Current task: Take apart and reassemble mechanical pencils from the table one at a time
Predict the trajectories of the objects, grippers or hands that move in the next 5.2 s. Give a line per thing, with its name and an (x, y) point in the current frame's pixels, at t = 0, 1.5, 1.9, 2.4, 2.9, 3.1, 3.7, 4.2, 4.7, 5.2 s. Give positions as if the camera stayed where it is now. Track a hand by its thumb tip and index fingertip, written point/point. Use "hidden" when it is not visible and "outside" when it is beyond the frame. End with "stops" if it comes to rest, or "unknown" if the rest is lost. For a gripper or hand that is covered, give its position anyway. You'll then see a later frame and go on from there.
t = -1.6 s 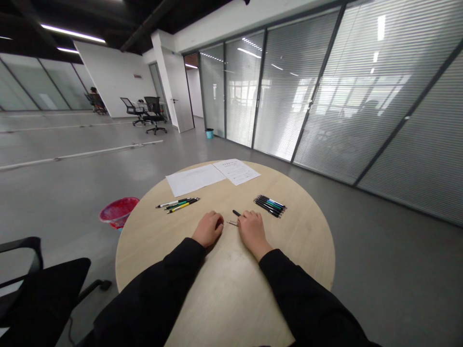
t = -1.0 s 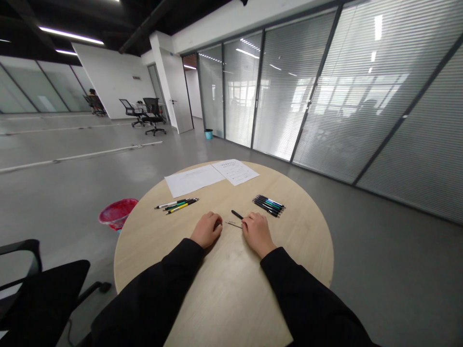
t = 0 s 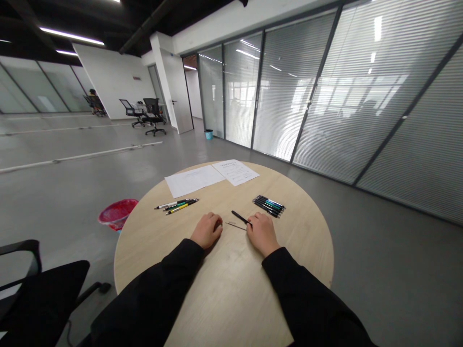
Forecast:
black mechanical pencil barrel: (241, 218) (251, 209) (251, 208) (249, 209) (246, 212) (245, 213) (241, 216) (240, 216) (238, 218) (237, 218)
thin inner lead tube: (237, 227) (245, 230) (248, 229) (224, 207) (224, 209) (225, 210) (226, 210) (226, 210) (224, 214) hidden
left hand: (221, 227)/(222, 226) (240, 230)/(240, 235) (243, 230)/(244, 234) (220, 210)/(223, 211) (220, 210)/(222, 211) (220, 211)/(222, 212) (224, 214)/(226, 205) (221, 213)/(221, 210) (224, 213)/(223, 216) (226, 213)/(224, 216)
right hand: (249, 224)/(248, 224) (259, 217)/(256, 217) (259, 216)/(257, 216) (259, 214)/(256, 213) (258, 215)/(254, 214) (258, 216)/(253, 215) (253, 221)/(248, 220) stops

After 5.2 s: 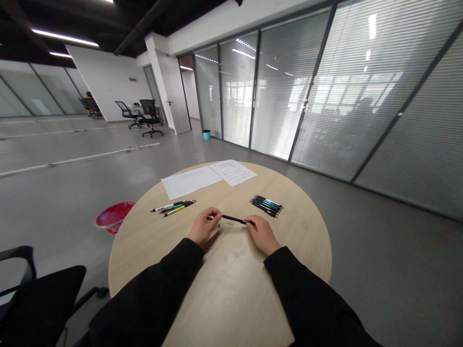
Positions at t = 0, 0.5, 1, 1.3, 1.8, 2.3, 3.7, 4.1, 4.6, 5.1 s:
tiny pencil spring: (229, 224) (229, 224) hidden hidden hidden (218, 211) (219, 214) (219, 213) hidden hidden
left hand: (223, 214)/(221, 218) (221, 215)/(221, 214) (229, 225)/(231, 224) (230, 224)/(231, 227) (229, 224)/(230, 226) (217, 213)/(217, 215) (220, 213)/(217, 215) (220, 213)/(218, 216) (222, 215)/(219, 215) (223, 215)/(220, 216)

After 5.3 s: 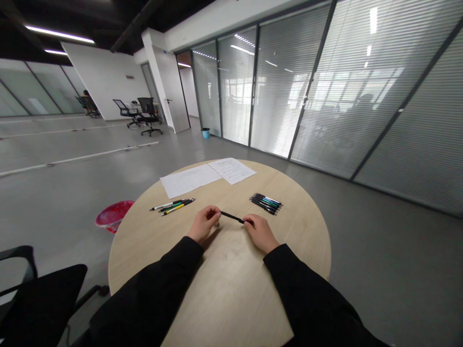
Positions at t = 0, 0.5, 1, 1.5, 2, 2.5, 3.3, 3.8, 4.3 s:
left hand: (223, 214)/(220, 214) (220, 217)/(219, 217) (223, 221)/(217, 227) (214, 206)/(211, 220) (217, 208)/(211, 221) (219, 210)/(213, 224) (222, 216)/(219, 219) (221, 214)/(219, 213) (221, 214)/(216, 222)

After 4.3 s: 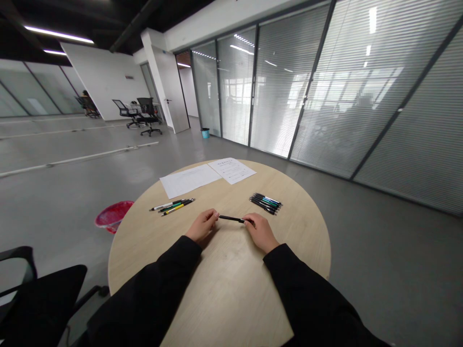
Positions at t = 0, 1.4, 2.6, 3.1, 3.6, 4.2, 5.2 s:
right hand: (246, 222)/(241, 221) (246, 221)/(241, 221) (246, 220)/(241, 220) (246, 219)/(244, 217) (252, 213)/(249, 211) stops

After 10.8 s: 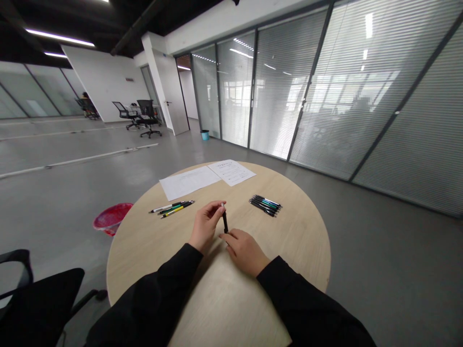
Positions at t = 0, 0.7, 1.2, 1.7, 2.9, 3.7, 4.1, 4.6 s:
left hand: (225, 208)/(226, 204) (227, 211)/(227, 210) (227, 212)/(227, 210) (228, 212)/(227, 210) (225, 211)/(224, 210) (217, 208)/(214, 210) (217, 209)/(214, 213) (218, 213)/(213, 218)
right hand: (230, 246)/(219, 239) (230, 244)/(225, 245) (231, 245)/(225, 246) (230, 245)/(225, 247) (229, 248)/(223, 244) (239, 231)/(236, 226) (242, 228)/(241, 227) (244, 227)/(242, 228)

